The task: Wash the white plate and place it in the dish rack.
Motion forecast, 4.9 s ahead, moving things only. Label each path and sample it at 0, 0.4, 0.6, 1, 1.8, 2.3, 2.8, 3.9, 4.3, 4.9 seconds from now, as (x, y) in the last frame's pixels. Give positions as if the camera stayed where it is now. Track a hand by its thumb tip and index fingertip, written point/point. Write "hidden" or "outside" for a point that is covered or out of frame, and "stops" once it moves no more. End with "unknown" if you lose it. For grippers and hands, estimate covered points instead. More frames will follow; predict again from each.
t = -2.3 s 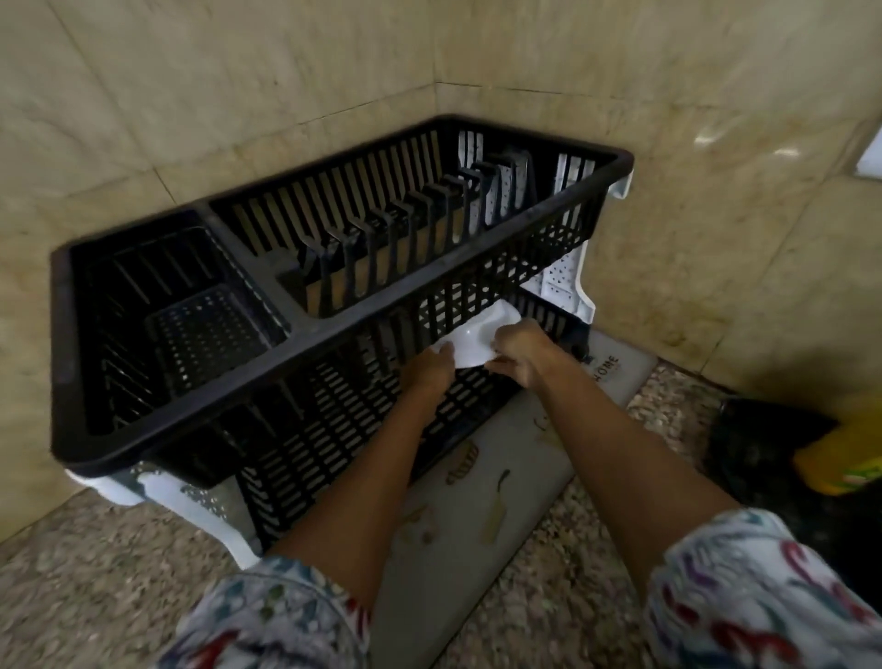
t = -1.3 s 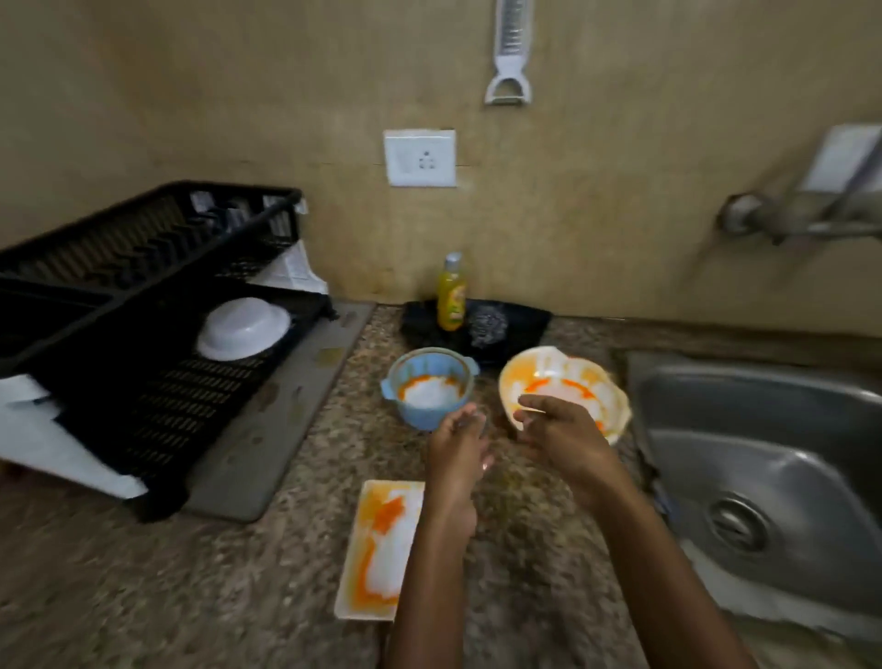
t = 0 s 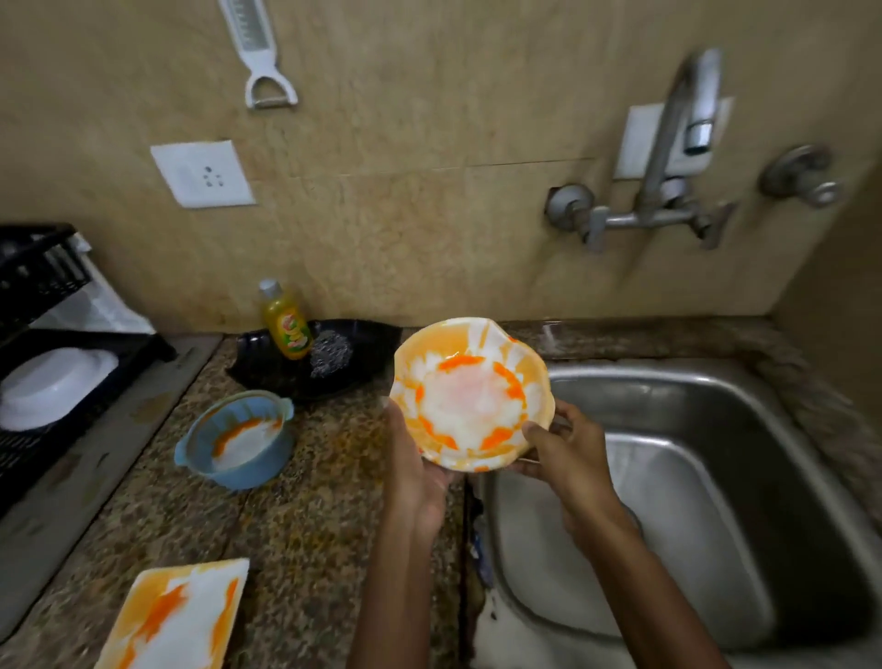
white scalloped deep plate: (471, 395) (603, 397) (646, 391) (673, 385) (689, 382) (654, 398) (634, 408) (639, 388) (647, 394) (623, 396)
left hand: (389, 396)/(428, 391) (518, 375)/(536, 374) (560, 366)/(574, 371) (589, 366)/(603, 370) (596, 374)/(624, 378) (568, 386)/(593, 393) (558, 388)/(574, 396) (581, 374)/(562, 361) (585, 380)/(576, 365) (582, 398)/(545, 387)
right hand: (527, 421)/(533, 402) (701, 344)/(716, 338) (714, 235)/(744, 218) (727, 193)/(708, 214) (612, 394)/(609, 358) (622, 445)/(592, 415) (646, 439)/(630, 407) (636, 489)/(635, 412) (651, 532)/(631, 451) (610, 469)/(589, 432)

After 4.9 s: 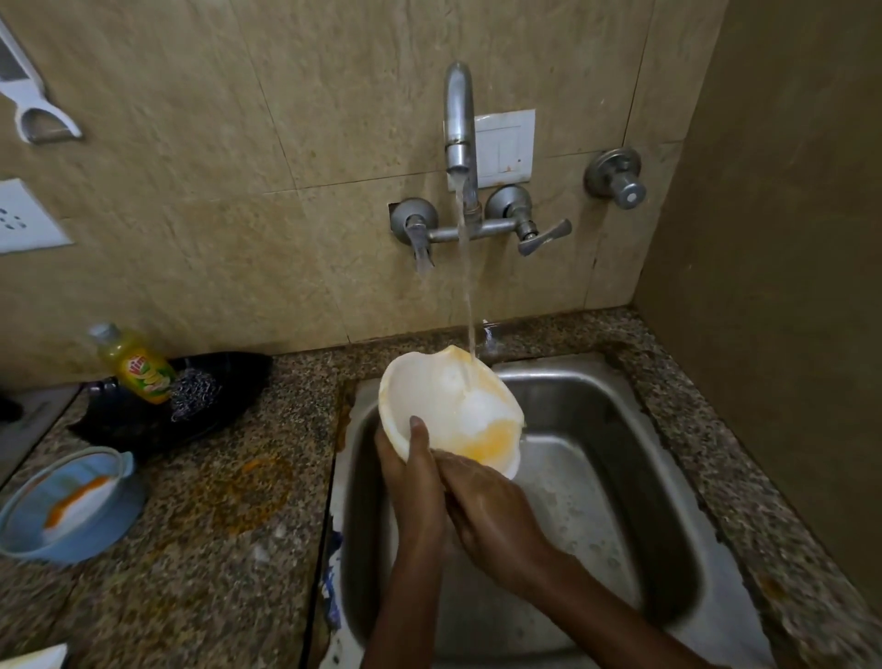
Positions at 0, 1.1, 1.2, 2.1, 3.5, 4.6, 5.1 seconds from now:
left hand: (416, 419)/(388, 409) (399, 416)/(383, 409) (396, 412)/(381, 407) (405, 434)/(383, 426) (411, 420)/(394, 404) (422, 425)/(401, 416) (401, 421)/(391, 416)
right hand: (432, 491)/(416, 454) (461, 517)/(438, 460) (469, 515)/(440, 466) (507, 431)/(531, 380) (509, 473)/(500, 405) (443, 504)/(433, 475) (492, 528)/(461, 460)

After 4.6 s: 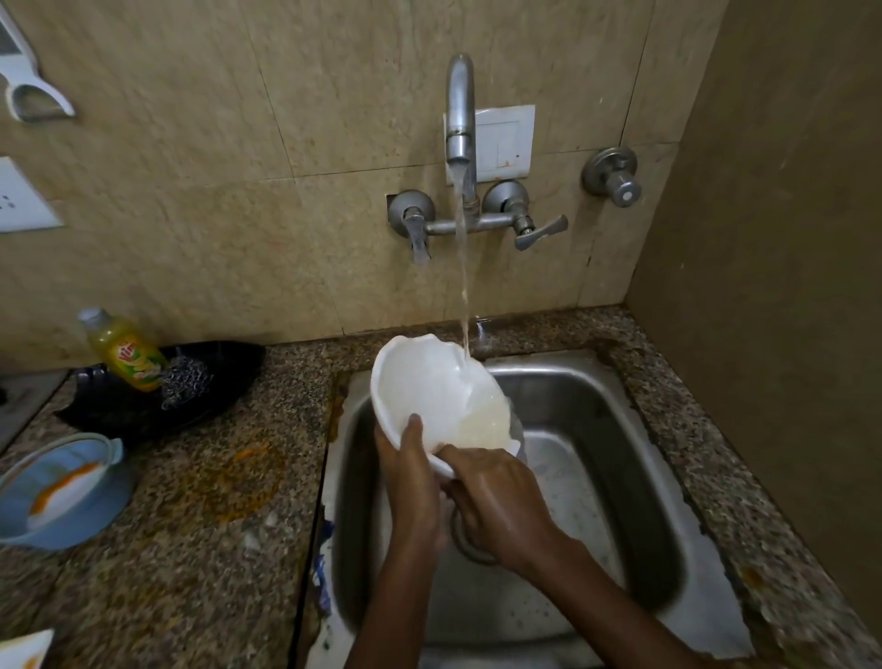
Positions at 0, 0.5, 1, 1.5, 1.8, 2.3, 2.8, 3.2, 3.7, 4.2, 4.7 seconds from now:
white scalloped deep plate: (441, 403) (433, 405) (438, 407) (438, 393) (414, 380) (409, 378) (459, 406) (491, 424) (509, 422) (456, 407) (477, 409)
left hand: (416, 415)/(395, 407) (395, 411)/(385, 406) (394, 400)/(392, 397) (368, 367)/(408, 377) (418, 398)/(372, 382) (409, 402)/(362, 387) (464, 456)/(433, 413) (483, 471)/(472, 428) (493, 466)/(476, 413) (459, 458)/(440, 416) (476, 467)/(483, 437)
right hand: (435, 493)/(427, 465) (483, 518)/(454, 450) (515, 503)/(479, 444) (486, 458)/(461, 443) (428, 458)/(399, 433) (446, 423)/(476, 371) (462, 373)/(484, 317) (461, 401)/(446, 338) (472, 411)/(472, 352) (476, 426)/(489, 382) (453, 416)/(463, 355)

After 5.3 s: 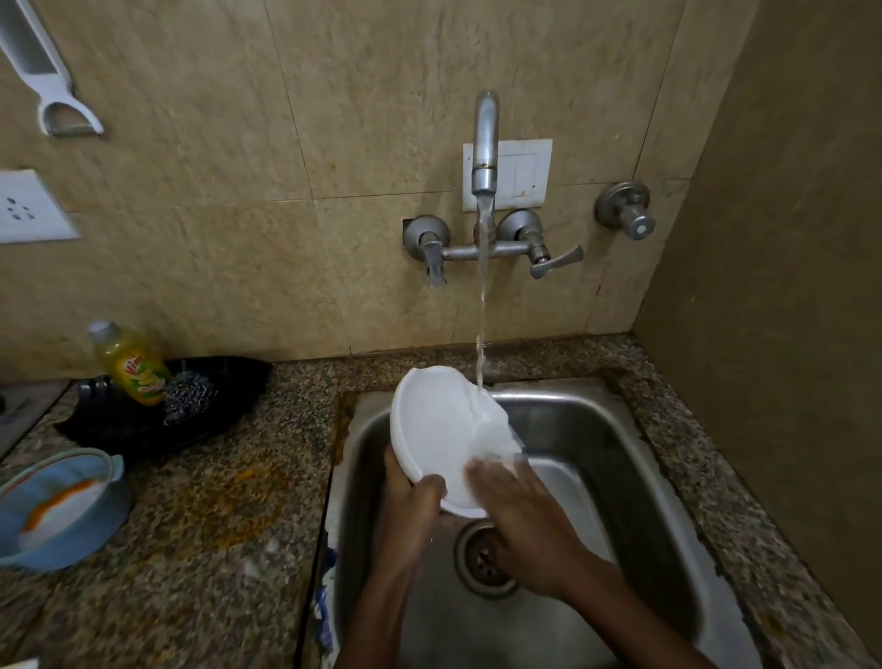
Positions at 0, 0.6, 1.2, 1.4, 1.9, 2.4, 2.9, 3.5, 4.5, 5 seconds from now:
white scalloped deep plate: (453, 439) (476, 433) (482, 402) (471, 405) (464, 396) (479, 414) (466, 401) (489, 389) (459, 382) (485, 373)
left hand: (448, 480)/(413, 427) (425, 356)/(448, 386) (428, 336)/(451, 358) (417, 344)/(441, 364) (409, 358)/(424, 368) (423, 333)/(436, 366) (396, 356)/(417, 376) (476, 334)/(471, 335) (390, 363)/(405, 367) (470, 309)/(463, 296)
right hand: (491, 550)/(466, 472) (494, 446)/(486, 407) (459, 331)/(450, 319) (473, 321)/(458, 325) (509, 337)/(490, 361) (467, 314)/(474, 350) (477, 324)/(485, 322) (510, 342)/(502, 343) (483, 302)/(482, 325) (501, 298)/(496, 308)

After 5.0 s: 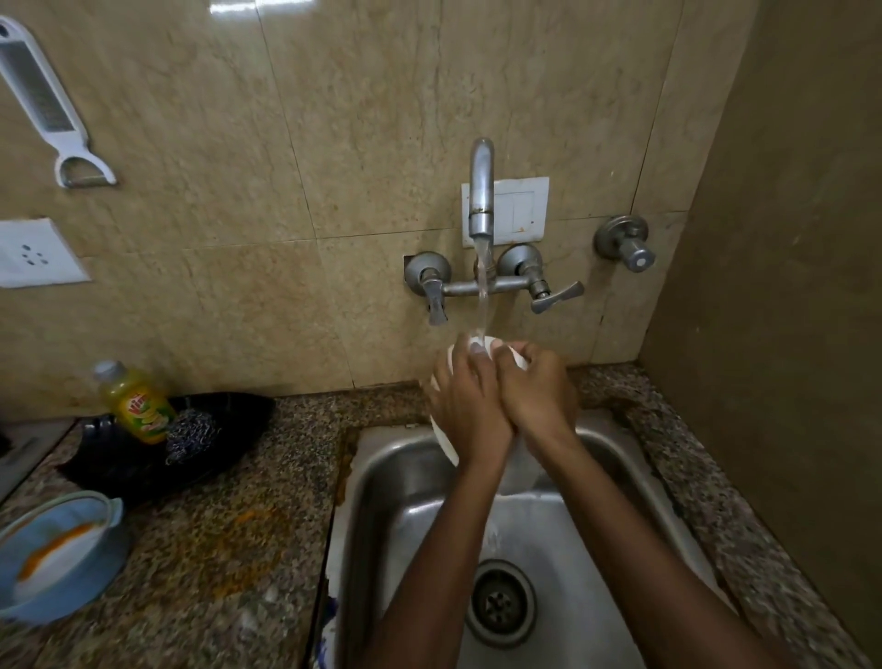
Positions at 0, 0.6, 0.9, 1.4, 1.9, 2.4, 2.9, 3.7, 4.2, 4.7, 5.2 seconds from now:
white scalloped deep plate: (488, 411) (524, 421) (468, 413) (498, 431) (481, 415) (474, 433) (481, 442) (492, 453) (488, 487) (485, 517) (508, 526)
left hand: (471, 347)/(464, 332) (437, 370)/(457, 377) (406, 388)/(424, 389) (472, 355)/(456, 345) (441, 368)/(476, 384) (425, 427)/(440, 436) (435, 426)/(458, 435) (411, 390)/(464, 407) unknown
right hand: (502, 336)/(498, 345) (446, 365)/(452, 360) (504, 345)/(494, 373) (529, 373)/(522, 388) (487, 373)/(483, 387) (464, 482)/(458, 463) (480, 468)/(498, 411) (497, 437)/(474, 404) (536, 297)/(561, 293) (538, 312)/(561, 265) (509, 555)/(508, 483)

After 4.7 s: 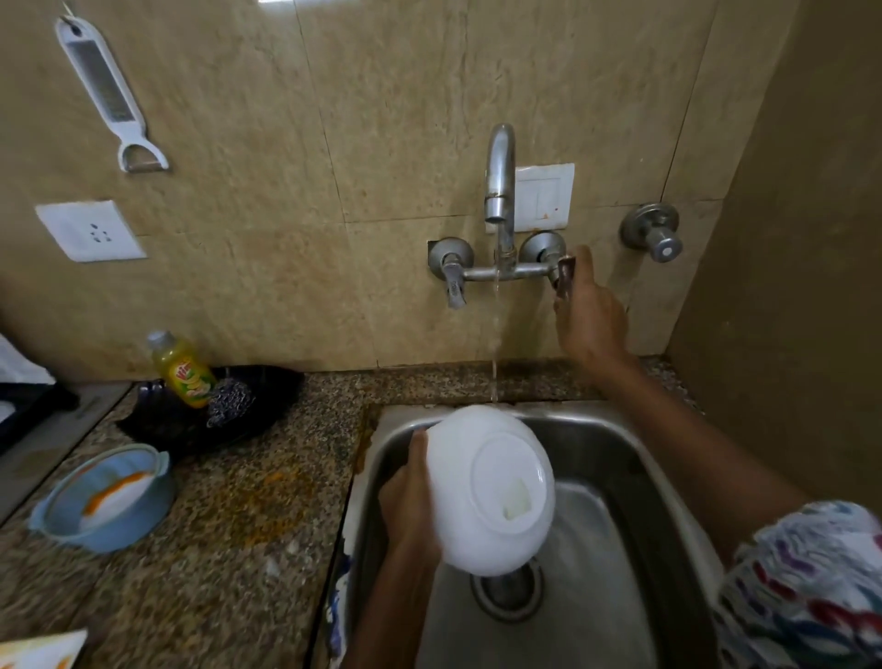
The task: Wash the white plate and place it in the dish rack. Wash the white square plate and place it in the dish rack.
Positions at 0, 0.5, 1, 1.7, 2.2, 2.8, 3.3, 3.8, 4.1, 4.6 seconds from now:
white scalloped deep plate: (488, 490) (504, 493) (438, 521) outside outside outside outside outside stops
white square plate: (41, 652) (41, 652) (41, 652) (41, 652) (41, 652) (41, 652) (41, 652) (41, 652) outside outside
left hand: (421, 433)/(436, 445) (504, 412)/(495, 420) (399, 538)/(380, 516) outside outside unknown
right hand: (555, 298)/(580, 252) (508, 526)/(514, 461) (462, 504)/(463, 482) outside outside outside outside outside outside/(71, 649) outside/(80, 636)

